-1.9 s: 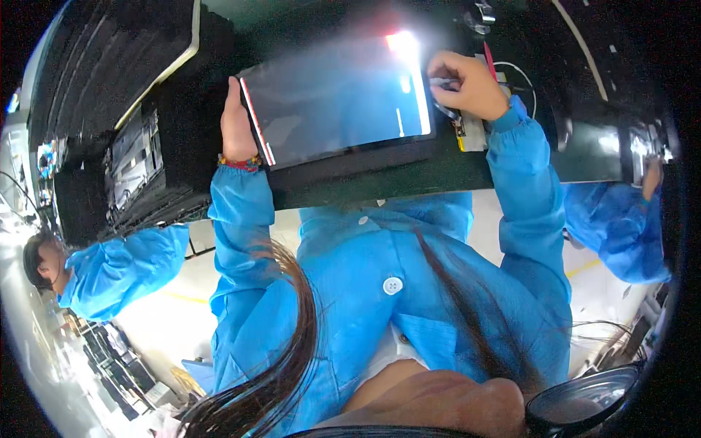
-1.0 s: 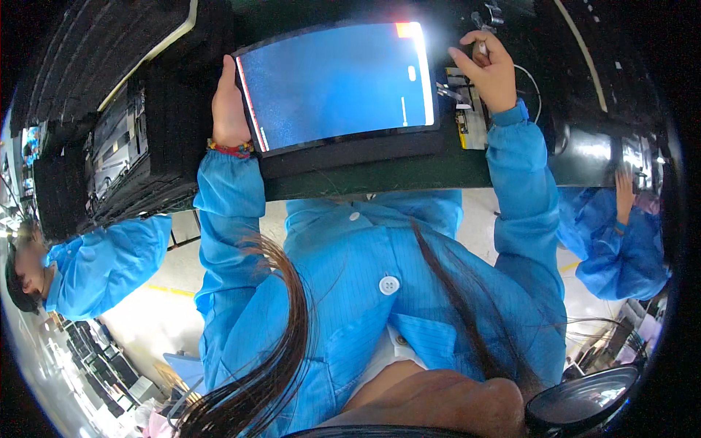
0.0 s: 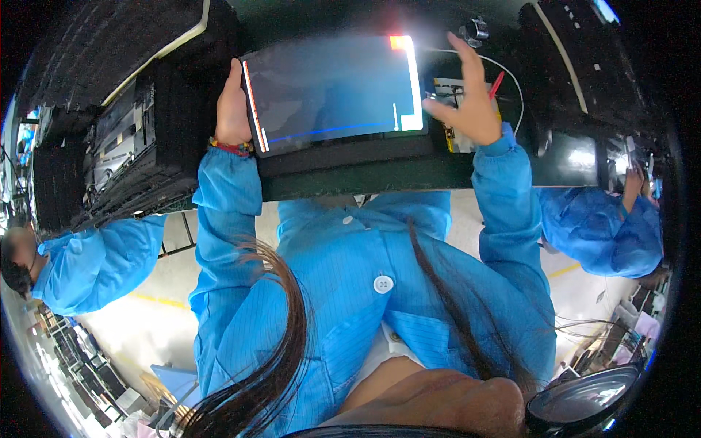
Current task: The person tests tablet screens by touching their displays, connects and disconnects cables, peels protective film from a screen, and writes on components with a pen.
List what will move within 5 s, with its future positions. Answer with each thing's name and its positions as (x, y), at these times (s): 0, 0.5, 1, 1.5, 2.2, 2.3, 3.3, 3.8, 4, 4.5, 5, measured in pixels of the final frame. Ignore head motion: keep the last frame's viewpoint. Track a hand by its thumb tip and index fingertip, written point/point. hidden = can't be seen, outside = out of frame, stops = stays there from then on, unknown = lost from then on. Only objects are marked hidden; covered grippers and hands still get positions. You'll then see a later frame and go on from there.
tablet screen assembly: (334, 91) (334, 91) (334, 90) (334, 88) (333, 88) (333, 88) (338, 92) (333, 90) (331, 90) (365, 187) (346, 119)
right hand: (431, 97)/(446, 44) (470, 82)/(468, 77) stops

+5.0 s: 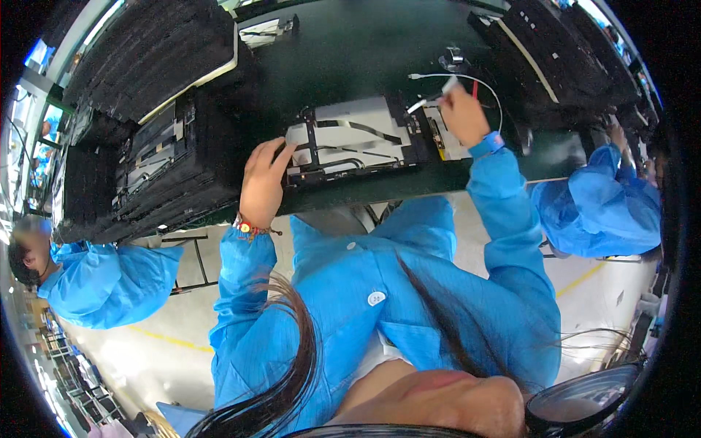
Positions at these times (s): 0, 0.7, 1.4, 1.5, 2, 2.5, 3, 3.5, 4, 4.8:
tablet screen assembly: (353, 140) (347, 97) (345, 55) (343, 52) (338, 45) (320, 27) (313, 15) (282, 24) stops
tablet screen assembly: (151, 153) (151, 153) (151, 153) (151, 153) (151, 153) (151, 153) (151, 153) (151, 153) (151, 153) (150, 169)
red pen: (475, 92) (489, 69) (427, 35) (423, 32) (418, 27) (479, 86) (492, 102) (503, 117) stops
left hand: (277, 170)/(291, 147) (360, 118)/(366, 103) (356, 81)/(361, 68) (355, 77)/(360, 65) (353, 70)/(357, 58) (335, 37)/(340, 24) (360, 38)/(367, 24) (362, 52)/(363, 40) (245, 109)/(246, 91) (114, 210)/(108, 207)
right hand: (438, 101)/(448, 98) (487, 54)/(466, 62) (390, 48)/(397, 53) (390, 48)/(400, 51) (390, 46)/(402, 46) (458, 82)/(461, 74) (430, 41)/(448, 34) (364, 135)/(376, 100) (286, 121)/(285, 96) (191, 139)/(209, 107)

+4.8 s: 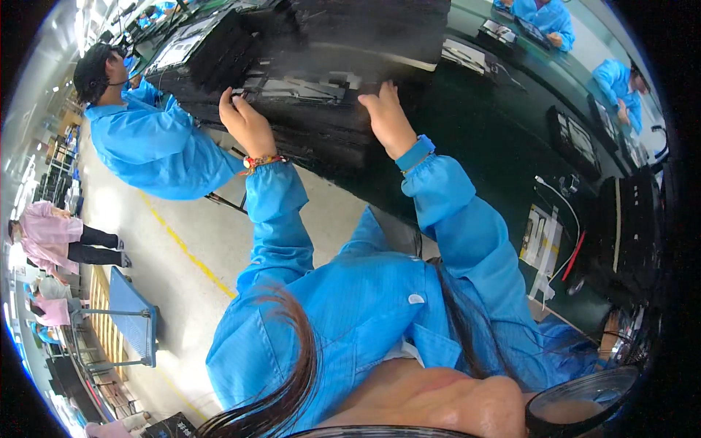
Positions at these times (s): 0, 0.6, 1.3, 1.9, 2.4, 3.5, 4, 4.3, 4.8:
tablet screen assembly: (301, 90) (344, 98) (484, 219) (478, 214) (463, 230) (487, 243) (470, 201) (464, 202) (462, 182)
left hand: (237, 96)/(231, 89) (234, 157)/(231, 133) (421, 208)/(436, 191) (408, 180)/(409, 168) (422, 224)/(431, 220) (435, 216)/(452, 206) (439, 159)/(442, 155) (439, 164)/(432, 143) (497, 269)/(510, 258)
right hand: (358, 96)/(383, 82) (449, 115)/(439, 88) (536, 267)/(544, 240) (536, 250)/(540, 238) (532, 249)/(533, 232) (551, 265)/(559, 215) (551, 232)/(549, 224) (539, 231)/(540, 224) (547, 238)/(552, 236)

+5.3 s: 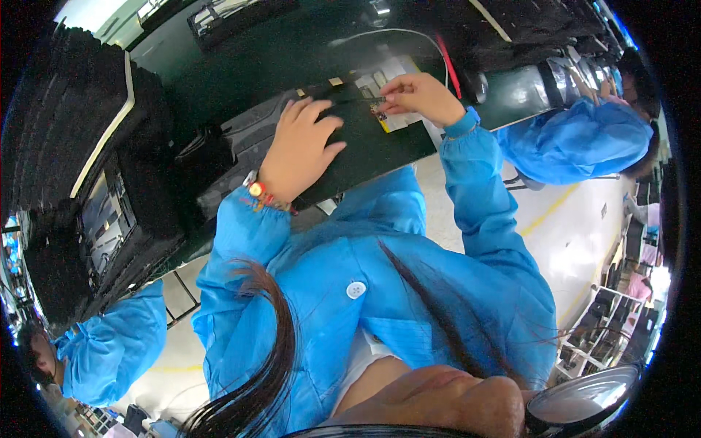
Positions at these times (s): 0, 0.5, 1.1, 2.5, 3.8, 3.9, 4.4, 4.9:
tablet screen assembly: (252, 148) (252, 148) (252, 148) (274, 137) (254, 130) stops
left hand: (336, 145)/(338, 122) (368, 103)/(365, 97) (361, 107)/(358, 104) (274, 88)/(254, 78) (349, 102)/(346, 92) stops
right hand: (390, 98)/(382, 93) (379, 89)/(367, 82) (380, 85)/(372, 79) (337, 86)/(340, 70) (374, 73)/(366, 58) (373, 74)/(366, 59) (373, 78)/(364, 64) (368, 93)/(361, 72)

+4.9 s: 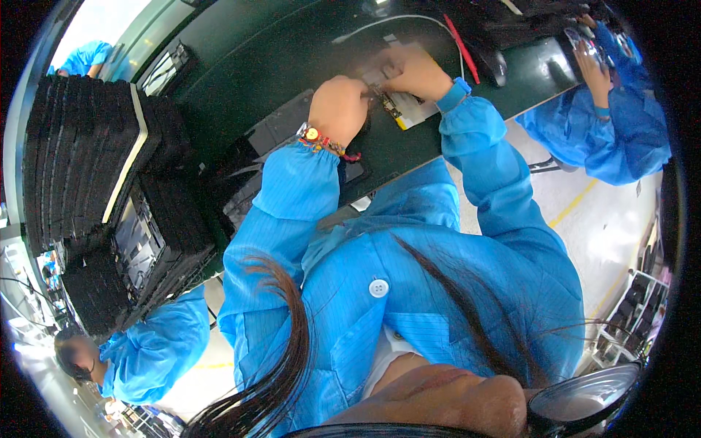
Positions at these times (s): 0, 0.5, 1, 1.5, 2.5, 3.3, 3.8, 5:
tablet screen assembly: (268, 140) (268, 140) (293, 158) (294, 159) (281, 150) (284, 152) (283, 149) (279, 148)
left hand: (364, 100)/(362, 92) (364, 100)/(363, 93) (266, 177)/(249, 145) (247, 200)/(219, 185) (190, 156)/(224, 146) (186, 163)/(221, 155) (190, 161)/(218, 142) (180, 176)/(207, 145)
right hand: (381, 89)/(371, 68) (377, 92)/(371, 74) (410, 66)/(400, 55) (413, 64)/(395, 53) (324, 180)/(326, 140) (298, 235)/(301, 219) (197, 149)/(197, 135) (345, 152)/(311, 127)

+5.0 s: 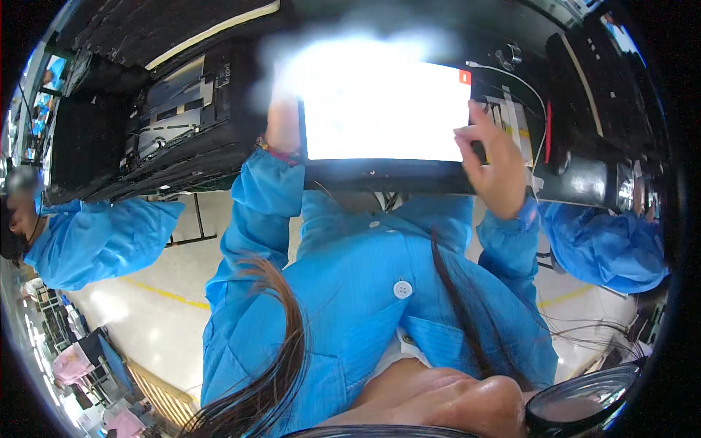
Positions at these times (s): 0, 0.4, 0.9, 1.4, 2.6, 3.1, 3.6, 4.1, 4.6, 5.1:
clear protective film: hidden hidden (383, 115) (402, 110) (497, 109) (501, 113) (457, 148) (397, 162) (394, 134) hidden
left hand: (280, 70)/(320, 63) (276, 65)/(327, 59) (267, 70)/(312, 61) (321, 96)/(318, 62) (325, 90)/(322, 59) (298, 70)/(323, 61) (290, 64)/(323, 61) stops
right hand: (459, 148)/(458, 111) (431, 45)/(390, 16) (456, 127)/(456, 117) (451, 103)/(438, 76) (535, 76)/(550, 82) (530, 78)/(545, 80) (490, 161)/(490, 163) (387, 207)/(374, 194) (359, 154)/(346, 140) (337, 98)/(315, 64)

